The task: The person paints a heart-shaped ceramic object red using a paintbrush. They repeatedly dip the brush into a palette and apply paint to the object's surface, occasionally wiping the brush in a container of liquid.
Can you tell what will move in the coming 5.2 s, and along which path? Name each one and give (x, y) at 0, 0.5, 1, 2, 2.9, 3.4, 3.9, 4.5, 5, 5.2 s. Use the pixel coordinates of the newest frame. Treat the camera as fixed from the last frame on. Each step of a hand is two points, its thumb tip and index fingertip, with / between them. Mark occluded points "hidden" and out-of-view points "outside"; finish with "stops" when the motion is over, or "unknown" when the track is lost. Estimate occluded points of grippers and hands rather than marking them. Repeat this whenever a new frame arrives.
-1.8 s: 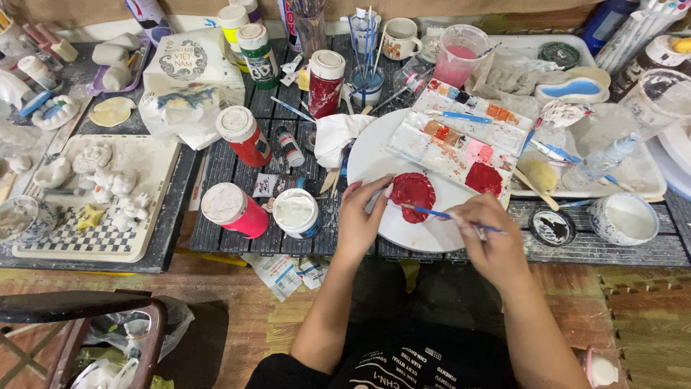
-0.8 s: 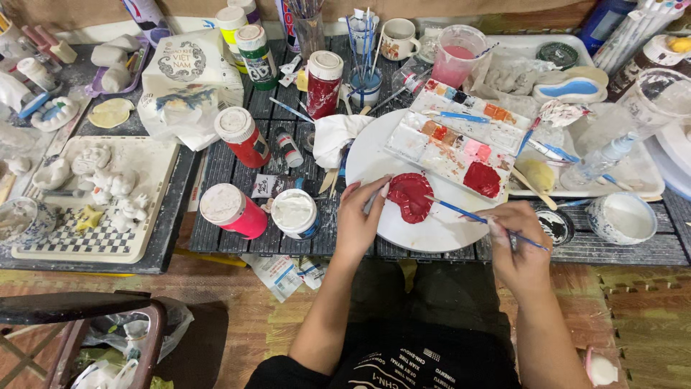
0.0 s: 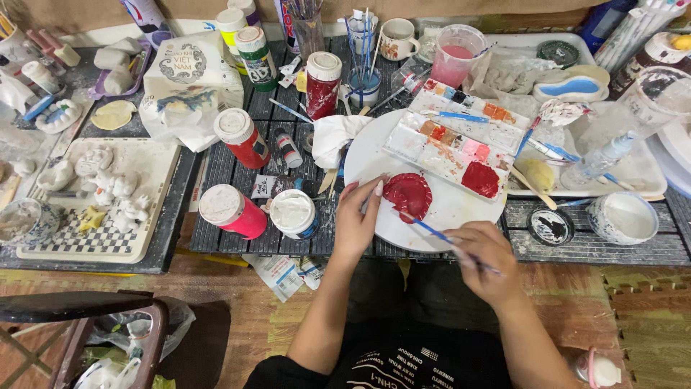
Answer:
red heart-shaped ceramic dish: (408, 196) (410, 195) (410, 196) (382, 171) (406, 188) stops
thin blue paintbrush: (450, 242) (560, 235) (574, 239) (579, 236) (517, 219) (515, 227) (493, 205) (489, 210) (500, 208) (493, 209)
left hand: (380, 189)/(385, 178) (419, 229)/(392, 165) (421, 222)/(396, 156) (362, 155)/(383, 156) (400, 212)/(394, 152) (396, 207)/(397, 154) (396, 211)/(400, 159) stops
right hand: (455, 249)/(460, 249) (581, 243)/(579, 249) (605, 252)/(595, 258) (611, 253)/(604, 254) (519, 219)/(523, 217) (522, 228)/(524, 229) (514, 195)/(514, 204) (504, 200)/(509, 207) (505, 199)/(512, 206) (499, 201)/(505, 210)

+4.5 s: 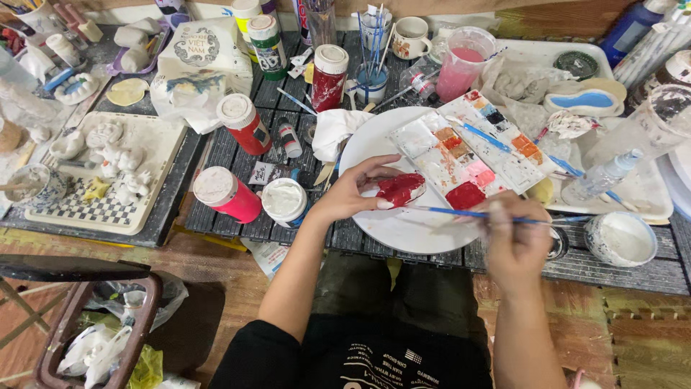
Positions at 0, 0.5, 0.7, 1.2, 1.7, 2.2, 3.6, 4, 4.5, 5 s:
thin blue paintbrush: (480, 215) (492, 214) (484, 214) (471, 213) (495, 211) (490, 233) (455, 254) (535, 211) (533, 221) (516, 231)
white folding paint palette: (472, 153) (472, 153) (472, 153) (472, 153) (472, 153) (472, 153) (472, 153) (472, 153) (472, 153) (496, 163)
left hand: (389, 208)/(398, 158) (388, 211)/(396, 159) (388, 210)/(397, 158) (388, 211)/(396, 158) (387, 213)/(396, 159) (383, 216)/(396, 160) (382, 215)/(392, 157) (370, 217)/(390, 160) (385, 221)/(399, 160) (392, 215)/(406, 159)
right hand: (497, 206)/(501, 214) (498, 205)/(504, 213) (491, 206)/(497, 217) (482, 201)/(483, 215) (506, 200)/(505, 213) (500, 228)/(503, 233) (465, 248)/(467, 257) (559, 205)/(551, 213) (533, 213)/(535, 218) (519, 222)/(518, 224)

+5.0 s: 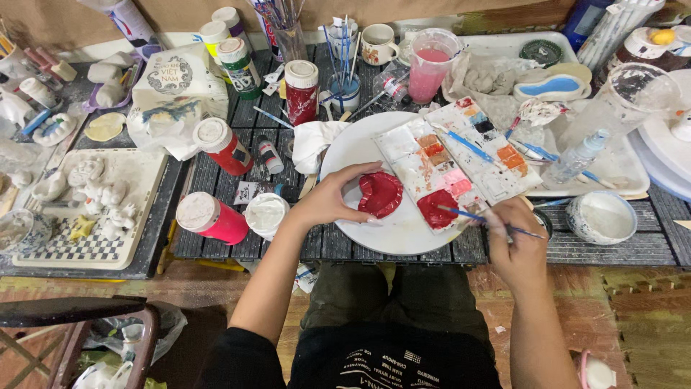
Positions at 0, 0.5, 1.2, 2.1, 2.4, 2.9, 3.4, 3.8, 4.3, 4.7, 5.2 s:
thin blue paintbrush: (490, 223) (506, 218) (491, 224) (486, 230) (484, 231) (489, 231) (444, 232) (427, 224) (426, 222) (418, 223) (408, 241)
white folding paint palette: (456, 161) (459, 165) (462, 170) (467, 174) (467, 175) (465, 181) (461, 192) stops
left hand: (371, 221)/(377, 165) (365, 229)/(381, 167) (366, 183)/(357, 165) (366, 177)/(355, 162) (367, 179)/(357, 160) (374, 181)/(369, 153) (370, 180)/(369, 154) (369, 177)/(369, 158) (371, 179)/(370, 163) stops
right hand: (492, 214)/(491, 215) (511, 210)/(508, 216) (492, 216)/(494, 221) (484, 224)/(481, 225) (482, 225)/(477, 226) (495, 225)/(490, 228) (450, 230)/(449, 234) (429, 222)/(429, 222) (418, 216)/(424, 220) (416, 216)/(422, 224) (406, 233)/(415, 243)

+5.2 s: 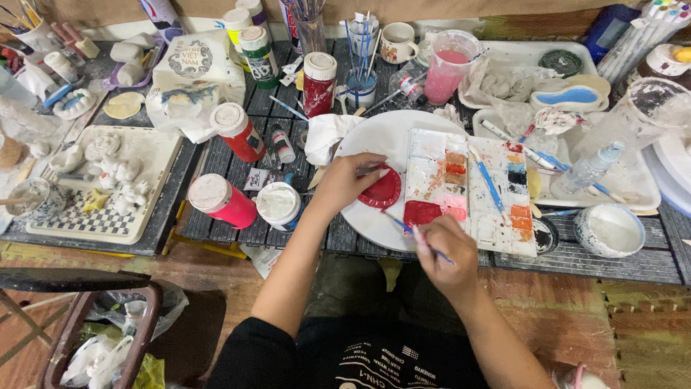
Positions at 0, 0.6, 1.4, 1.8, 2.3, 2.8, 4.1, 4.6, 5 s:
thin blue paintbrush: (418, 237) (417, 235) (437, 220) (429, 224) (434, 219) (435, 221) (437, 217) (433, 214) (446, 216)
right hand: (417, 229)/(424, 239) (419, 227)/(427, 238) (433, 215)/(440, 225) (423, 217)/(432, 229) (431, 211)/(439, 221) (431, 213)/(440, 223) (439, 209)/(445, 219) (430, 203)/(439, 218) (448, 210)/(454, 222)

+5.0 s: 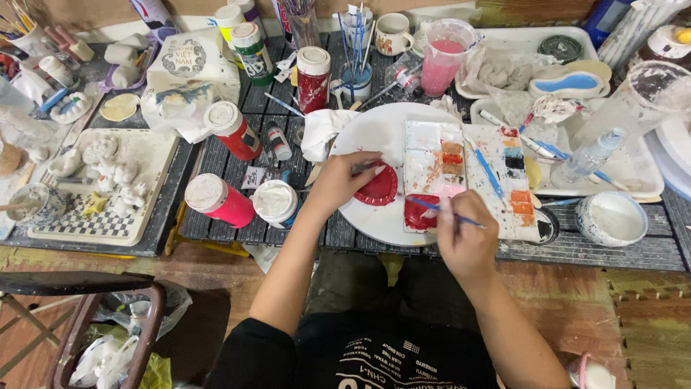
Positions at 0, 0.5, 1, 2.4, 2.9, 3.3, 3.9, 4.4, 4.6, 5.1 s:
thin blue paintbrush: (441, 210) (438, 207) (417, 215) (479, 226) (494, 224) (495, 217) (509, 214) (512, 216) (520, 216) (518, 224)
white folding paint palette: (468, 182) (463, 198) (466, 198) (465, 184) (465, 180) stops
left hand: (379, 170)/(377, 156) (372, 173)/(384, 152) (366, 170)/(374, 149) (336, 159)/(357, 162) (337, 163)/(339, 157) (345, 176)/(346, 167) (373, 211)/(374, 178) (371, 213)/(360, 171) (376, 225)/(349, 173) (387, 217)/(344, 167)
right hand: (442, 204)/(448, 215) (441, 198)/(447, 210) (419, 209)/(421, 214) (487, 218)/(484, 227) (511, 218)/(508, 229) (521, 210)/(519, 226) (531, 207)/(526, 222) (537, 209)/(529, 224) (542, 208)/(532, 226) (535, 215)/(531, 230)

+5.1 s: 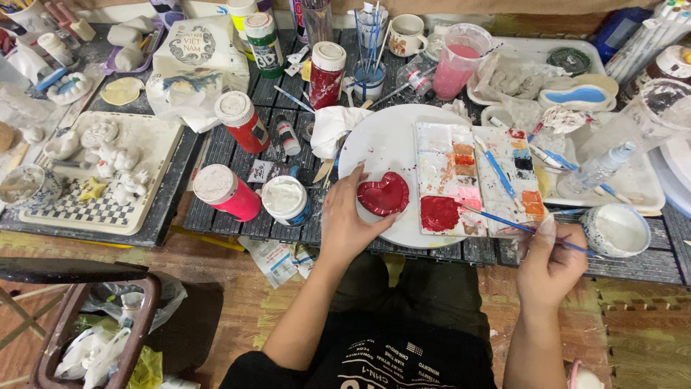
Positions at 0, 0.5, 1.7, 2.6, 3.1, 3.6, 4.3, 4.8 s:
red heart-shaped ceramic dish: (383, 194) (385, 194) (379, 190) (377, 190) (370, 184) stops
thin blue paintbrush: (528, 230) (520, 229) (444, 204) (452, 199) (483, 208) (442, 209) (442, 215) (434, 221)
left hand: (398, 216)/(358, 164) (401, 214)/(366, 166) (394, 209)/(352, 165) (396, 210)/(350, 163) (383, 204)/(344, 160) (361, 190)/(350, 164) stops
right hand: (546, 223)/(541, 237) (533, 223)/(530, 234) (443, 200)/(448, 206) (454, 192)/(458, 204) (499, 204)/(498, 213) (445, 200)/(449, 218) (446, 209)/(449, 224) (436, 211)/(439, 222)

